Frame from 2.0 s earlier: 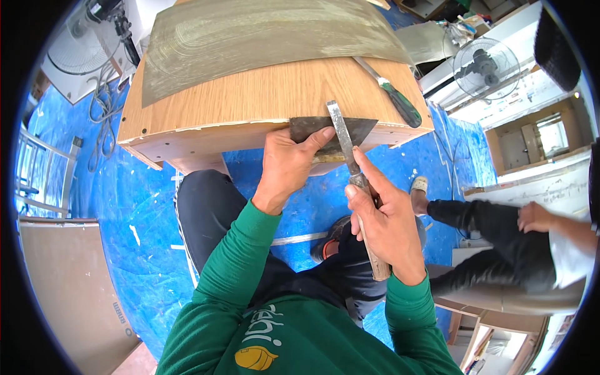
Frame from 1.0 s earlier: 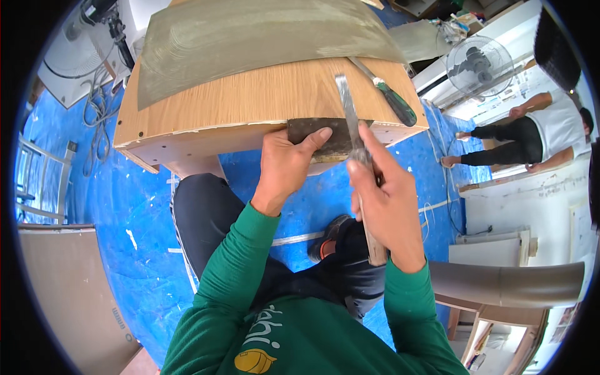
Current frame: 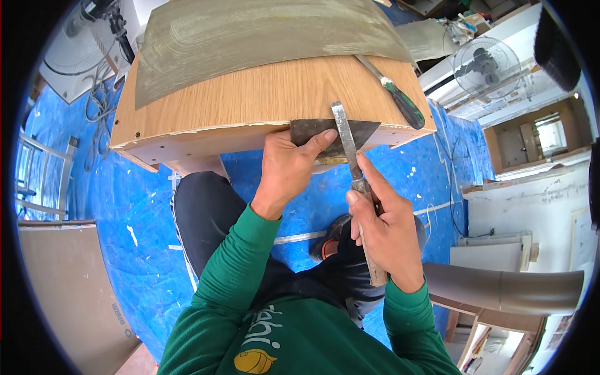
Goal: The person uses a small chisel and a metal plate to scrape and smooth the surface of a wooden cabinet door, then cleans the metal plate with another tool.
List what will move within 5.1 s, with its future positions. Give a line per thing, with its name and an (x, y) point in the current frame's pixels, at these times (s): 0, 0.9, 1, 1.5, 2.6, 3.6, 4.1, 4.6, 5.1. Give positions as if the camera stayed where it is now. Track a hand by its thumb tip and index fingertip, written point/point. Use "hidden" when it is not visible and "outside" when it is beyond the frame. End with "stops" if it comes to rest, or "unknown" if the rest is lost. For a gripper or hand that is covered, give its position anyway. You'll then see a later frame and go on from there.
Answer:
wooden-handled chisel: (360, 185) (346, 144) (363, 160) (358, 181) (356, 173) (355, 175) (356, 176) stops
right hand: (351, 198)/(358, 159) (339, 156)/(348, 120) (353, 169)/(363, 130) (348, 193)/(353, 155) (349, 184)/(355, 145) stops

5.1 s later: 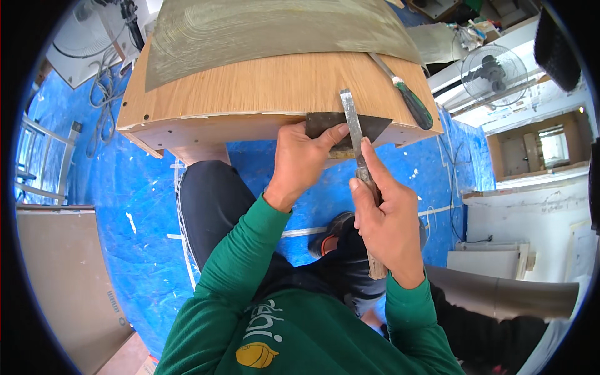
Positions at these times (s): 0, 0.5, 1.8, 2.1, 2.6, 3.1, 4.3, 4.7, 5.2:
wooden-handled chisel: (364, 174) (375, 172) (362, 177) (364, 178) (360, 162) (373, 174) (366, 176) (366, 179) (367, 168)
right hand: (355, 182)/(363, 143) (366, 184)/(375, 141) (352, 189)/(361, 150) (354, 190)/(363, 151) (352, 170)/(362, 130) (364, 182)/(376, 146) (356, 187)/(364, 149) (357, 188)/(366, 149) (358, 177)/(365, 138)

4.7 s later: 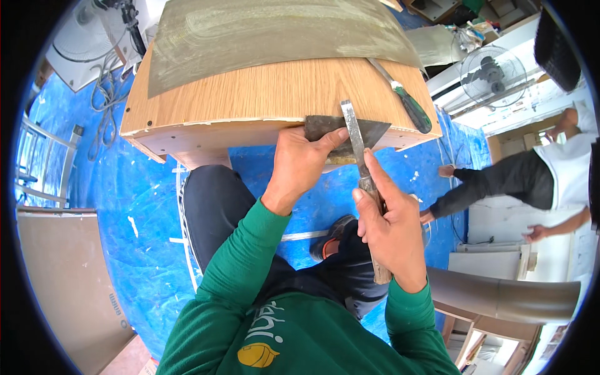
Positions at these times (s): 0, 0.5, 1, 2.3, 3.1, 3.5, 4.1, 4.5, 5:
wooden-handled chisel: (367, 184) (368, 173) (365, 178) (390, 192) (385, 192) (396, 190) (362, 176) (355, 174) (360, 178)
dark metal scraper plate: (345, 138) (344, 137) (343, 137) (347, 177) (348, 174) (341, 140) (342, 138) (343, 138) (346, 140)
left hand: (344, 132)/(343, 126) (343, 130)/(344, 124) (343, 130)/(343, 124) (349, 171)/(349, 150) (353, 167)/(349, 154) (338, 128)/(333, 121) (339, 132)/(339, 126) (341, 132)/(342, 126) (341, 136)/(343, 133)
right hand: (358, 193)/(366, 154) (359, 182)/(366, 143) (355, 192)/(363, 154) (371, 193)/(381, 183) (367, 191)/(376, 185) (389, 192)/(398, 168) (356, 184)/(362, 146) (349, 180)/(355, 142) (354, 186)/(358, 149)

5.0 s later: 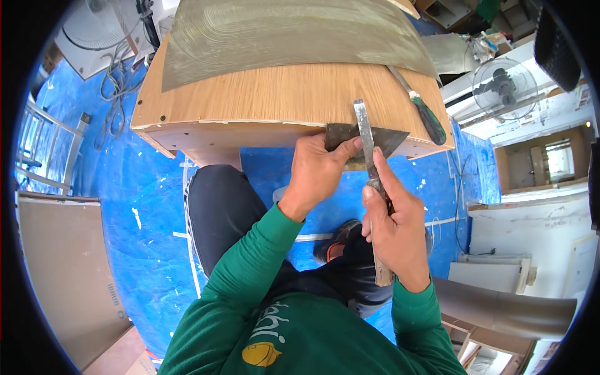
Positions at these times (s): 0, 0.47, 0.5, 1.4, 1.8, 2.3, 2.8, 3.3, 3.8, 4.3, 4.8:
wooden-handled chisel: (374, 185) (383, 179) (383, 181) (375, 187) (367, 149) (377, 187) (376, 187) (401, 178) (394, 205) (385, 206) (376, 191)
left hand: (357, 141)/(359, 138) (359, 135)/(359, 128) stops
right hand: (368, 192)/(374, 155) (378, 185)/(384, 148) (377, 189)/(384, 151) (368, 196)/(374, 158) (360, 154)/(365, 124) (367, 195)/(374, 156) (367, 195)/(374, 159) (396, 184)/(410, 148) (387, 210)/(405, 180) (378, 212)/(396, 179) (368, 198)/(382, 161)

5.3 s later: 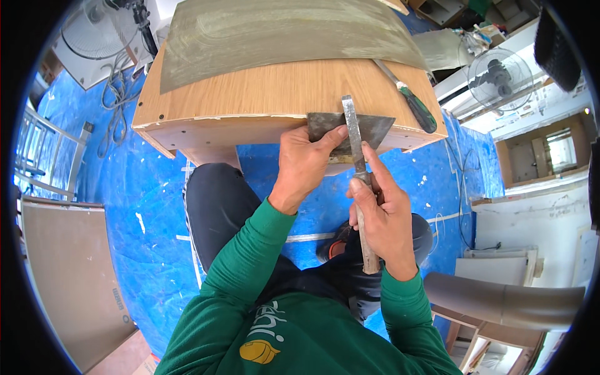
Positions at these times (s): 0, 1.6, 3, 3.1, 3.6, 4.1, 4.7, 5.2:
wooden-handled chisel: (362, 177) (396, 212) (394, 212) (405, 210) (391, 186) (373, 174) (361, 180) (364, 183)
dark metal scraper plate: (348, 136) (350, 198) (352, 190) (358, 171) (350, 140) (354, 140) stops
left hand: (342, 129)/(343, 126) (348, 190)/(346, 169) (348, 179)/(349, 172) (348, 157)/(350, 148) (342, 131)/(343, 125) (348, 130)/(352, 131) stops
right hand: (354, 184)/(362, 147) (380, 205)/(386, 197) (383, 204)/(388, 193) (396, 203)/(397, 189) (377, 194)/(396, 157) (367, 181)/(376, 143) (355, 189)/(361, 150) (357, 192)/(363, 153)

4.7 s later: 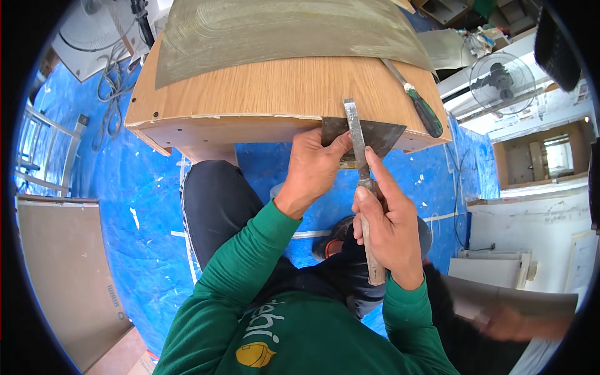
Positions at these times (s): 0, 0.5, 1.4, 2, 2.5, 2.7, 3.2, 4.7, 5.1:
wooden-handled chisel: (366, 185) (369, 187) (373, 181) (370, 184) (359, 147) (382, 162) (368, 186) (397, 204) (394, 205)
dark metal scraper plate: (359, 142) (360, 141) (358, 140) (360, 139) (353, 141) (362, 138) (359, 140) (367, 178) (364, 181)
left hand: (352, 135)/(356, 134) (352, 134)/(357, 134) (353, 133)/(357, 129) (352, 134)/(357, 133) (348, 133)/(351, 131) (355, 130)/(357, 129) (351, 131)/(354, 129) (363, 170)/(366, 156) (366, 168)/(366, 154)
right hand: (360, 193)/(367, 153) (362, 196)/(369, 156) (365, 189)/(374, 150) (362, 193)/(370, 157) (352, 156)/(357, 123) (373, 172)/(382, 134) (360, 195)/(367, 156) (380, 201)/(387, 195) (376, 203)/(384, 196)

